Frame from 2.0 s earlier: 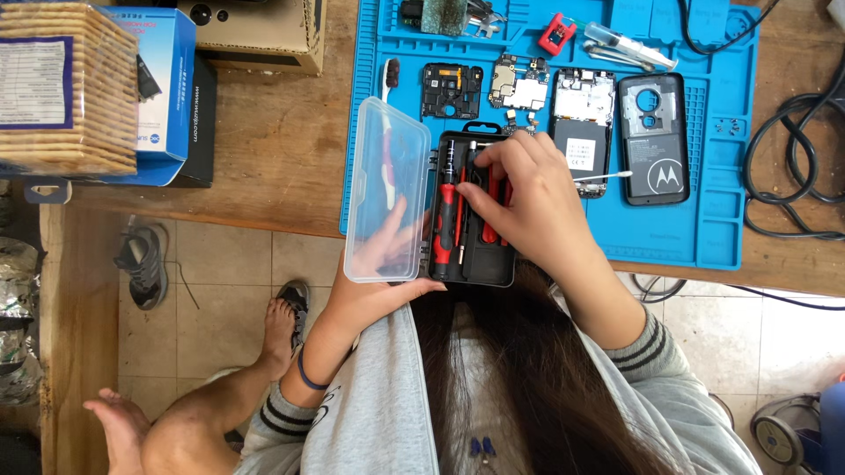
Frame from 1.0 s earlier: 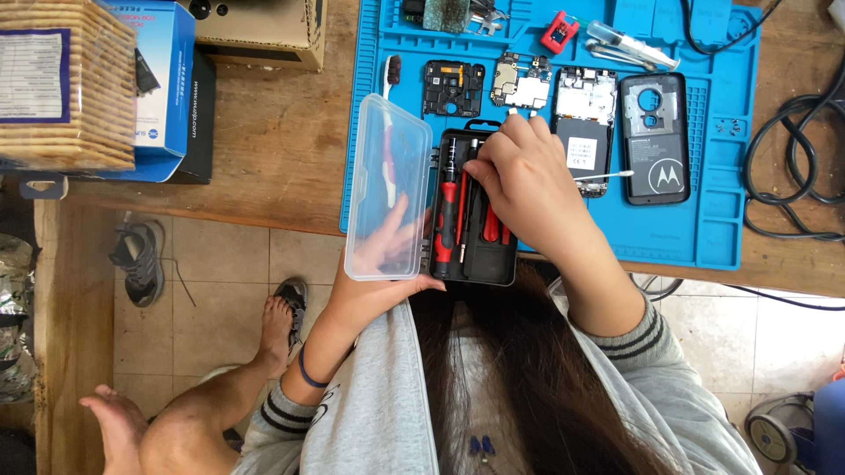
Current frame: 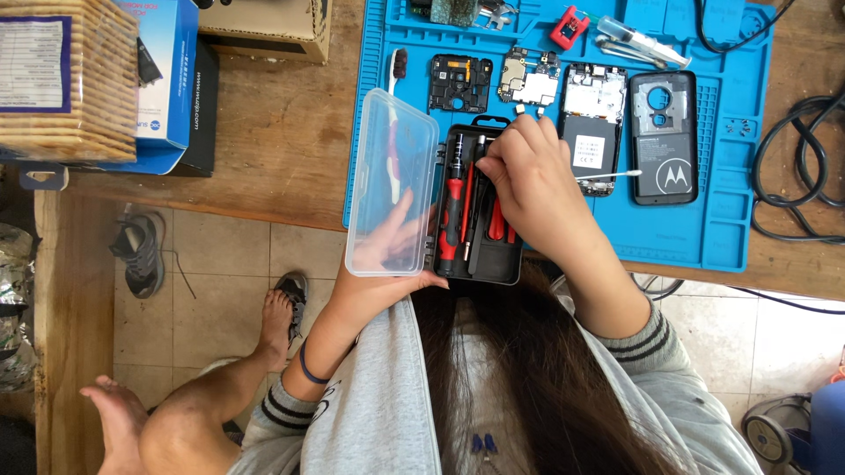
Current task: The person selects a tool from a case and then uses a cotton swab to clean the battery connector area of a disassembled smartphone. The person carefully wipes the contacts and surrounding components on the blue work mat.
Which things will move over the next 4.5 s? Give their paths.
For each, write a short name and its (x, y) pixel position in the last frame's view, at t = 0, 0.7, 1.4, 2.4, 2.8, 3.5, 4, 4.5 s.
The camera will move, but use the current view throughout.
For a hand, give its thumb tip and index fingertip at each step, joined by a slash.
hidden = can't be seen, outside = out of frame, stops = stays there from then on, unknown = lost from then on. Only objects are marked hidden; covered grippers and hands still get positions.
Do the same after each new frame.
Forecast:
left hand: (445, 284)/(410, 190) (450, 282)/(415, 189) (446, 281)/(413, 190) (444, 256)/(416, 190) (442, 254)/(414, 189) (443, 255)/(415, 191) (438, 260)/(414, 194) (441, 261)/(414, 197)
right hand: (482, 157)/(496, 166) (489, 249)/(480, 263) (463, 265)/(479, 268) (459, 270)/(472, 264) (455, 263)/(468, 259) (461, 268)/(470, 266) (489, 257)/(498, 261) (473, 254)/(489, 260)

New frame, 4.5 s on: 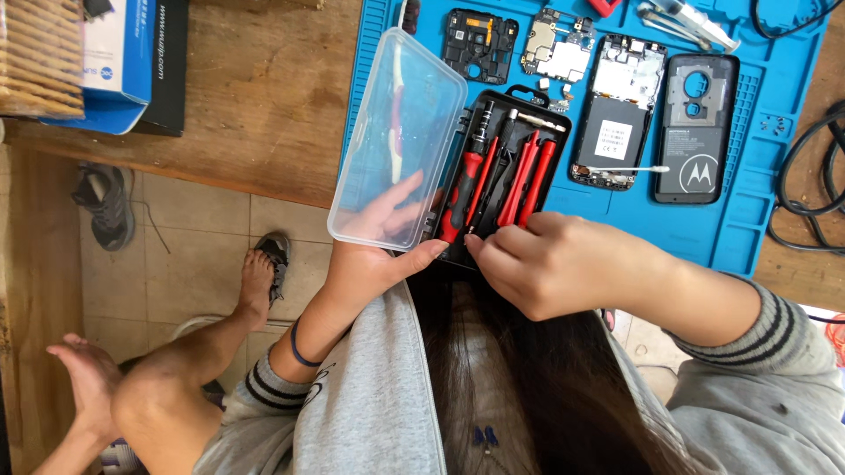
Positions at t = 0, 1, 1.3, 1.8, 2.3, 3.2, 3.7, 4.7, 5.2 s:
black tool case with clear lid: (481, 172) (501, 187) (483, 184) (467, 182) (462, 182) (452, 172) (451, 173) (459, 168) (458, 169)
left hand: (443, 249)/(417, 174) (440, 250)/(422, 175) (404, 231)/(336, 135) (477, 236)/(467, 216) (514, 238)/(462, 206) (462, 234)/(455, 247) (467, 232)/(445, 245) (461, 234)/(436, 254) (391, 191)/(349, 234)
right hand: (485, 252)/(501, 257) (493, 236)/(495, 228) (524, 177)/(508, 179) (529, 222)/(512, 209) (524, 266)/(507, 205) (530, 271)/(516, 208) (528, 270)/(514, 207) (526, 267)/(513, 207) (524, 258)/(508, 204)

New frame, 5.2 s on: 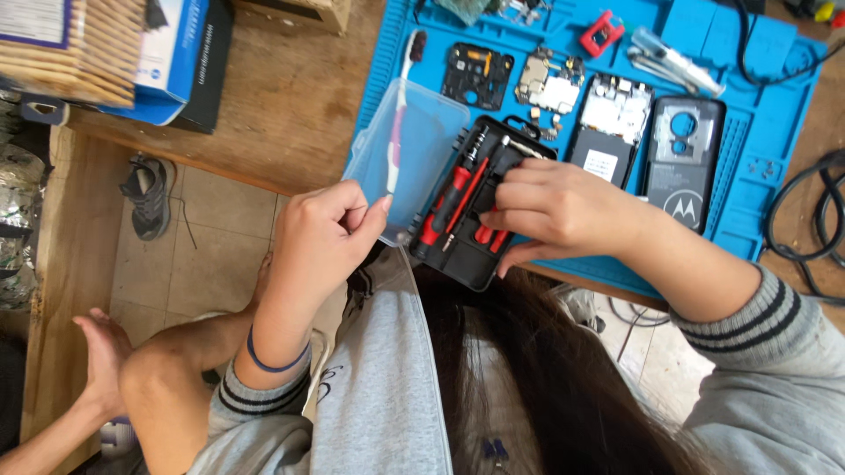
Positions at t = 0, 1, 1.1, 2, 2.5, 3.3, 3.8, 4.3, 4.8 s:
black tool case with clear lid: (459, 193) (490, 205) (486, 203) (322, 125) (266, 118) (301, 91) stops
white cotton swab: (624, 198) (624, 198) (624, 198) (624, 198) (624, 198) (624, 198) (624, 198) (624, 198) (602, 189)
black curved tweezers: hidden outside outside outside outside (475, 43) (671, 147) (652, 150) (624, 154)
left hand: (383, 201)/(340, 234) (492, 337)/(519, 246) (490, 325)/(524, 247) (308, 210)/(272, 95) (315, 193)/(262, 117) (370, 153)/(372, 104) (561, 178)/(577, 151) (567, 167)/(558, 159) (556, 166)/(560, 170)
right hand: (498, 273)/(487, 222) (552, 287)/(596, 284) (555, 283)/(596, 285) (544, 251)/(569, 249) (443, 28)/(430, 21) (472, 84)/(455, 109) (715, 181)/(720, 200) (588, 222)/(611, 181) (618, 201)/(619, 198)

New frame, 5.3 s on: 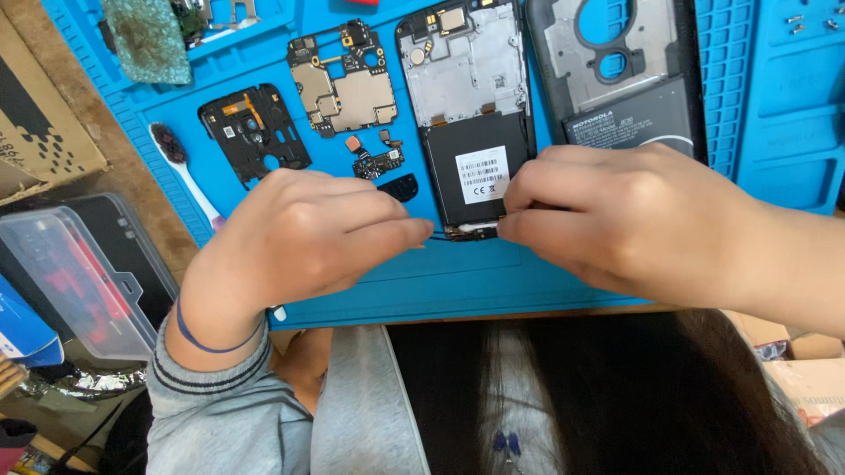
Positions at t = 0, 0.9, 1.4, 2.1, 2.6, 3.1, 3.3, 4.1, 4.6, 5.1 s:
white cotton swab: (491, 224) (488, 226) (488, 227) (478, 228) (474, 227) (472, 227) (473, 226) (465, 230) (466, 232) (480, 234)
black curved tweezers: (433, 236) (438, 235) (436, 235) (425, 235) (416, 234) stops
left hand: (391, 212)/(413, 227) (390, 210)/(418, 229) (400, 214)/(410, 229) (400, 238)/(417, 227) (403, 239)/(413, 231) (405, 239)/(414, 232) (404, 239)/(416, 232) (402, 241)/(412, 236) (404, 245)/(412, 236) (411, 236)/(405, 236)
right hand: (539, 214)/(515, 224) (539, 216)/(510, 221) (525, 217)/(516, 216) (507, 221)/(513, 218) (504, 226)/(504, 217) (501, 227)/(501, 223) (501, 230)/(504, 224) (492, 237)/(492, 233) (499, 249)/(483, 230) (505, 256)/(514, 235)

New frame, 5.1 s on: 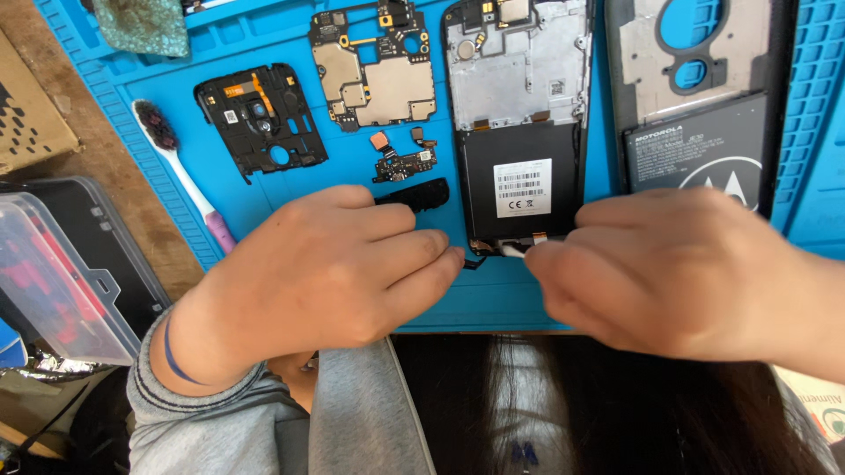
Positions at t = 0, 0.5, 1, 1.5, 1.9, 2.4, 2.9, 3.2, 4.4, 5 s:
white cotton swab: (522, 253) (528, 229) (525, 238) (508, 245) (506, 246) (501, 250) (486, 252) stops
black curved tweezers: (467, 264) hidden hidden hidden (452, 254) (451, 257) (451, 257) (452, 259) (385, 276) (383, 271)
left hand: (446, 252)/(439, 252) (440, 215)/(444, 221) (444, 225)/(450, 226) (441, 229)/(422, 238) (444, 241)/(413, 255) (450, 253)/(401, 286) (455, 257)/(411, 278) (456, 262)/(421, 271) stops
right hand: (550, 280)/(560, 256) (552, 231)/(553, 219) (551, 240)/(550, 227) (527, 239)/(537, 231) (525, 244)/(538, 234) (521, 251)/(538, 241) (520, 263)/(510, 252) (523, 266)/(516, 256) (525, 252)/(508, 246) (514, 257)/(511, 248)

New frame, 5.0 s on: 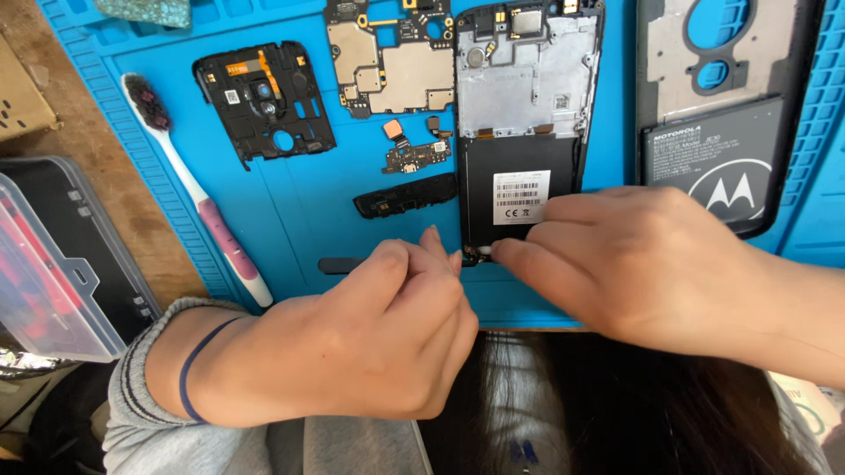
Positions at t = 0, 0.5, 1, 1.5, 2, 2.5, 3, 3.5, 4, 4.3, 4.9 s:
white cotton swab: (487, 249) (508, 241) (495, 244) (497, 241) (500, 238) (513, 242) (520, 237) (512, 237) (508, 240) (551, 244) (574, 194)
left hand: (465, 260)/(431, 261) (477, 276)/(433, 280) (455, 278)/(418, 316) (455, 280)/(418, 325) (466, 277)/(418, 321) (453, 279)/(413, 328) (449, 281)/(413, 334) stops
right hand: (520, 253)/(518, 243) (536, 240)/(538, 225) (524, 244)/(526, 236) (531, 245)/(524, 229) (537, 243)/(526, 236) (546, 250)/(544, 236) (555, 244)/(553, 226) (544, 241)/(545, 226) (545, 247)/(527, 233) (550, 255)/(537, 241) (601, 180)/(576, 164)

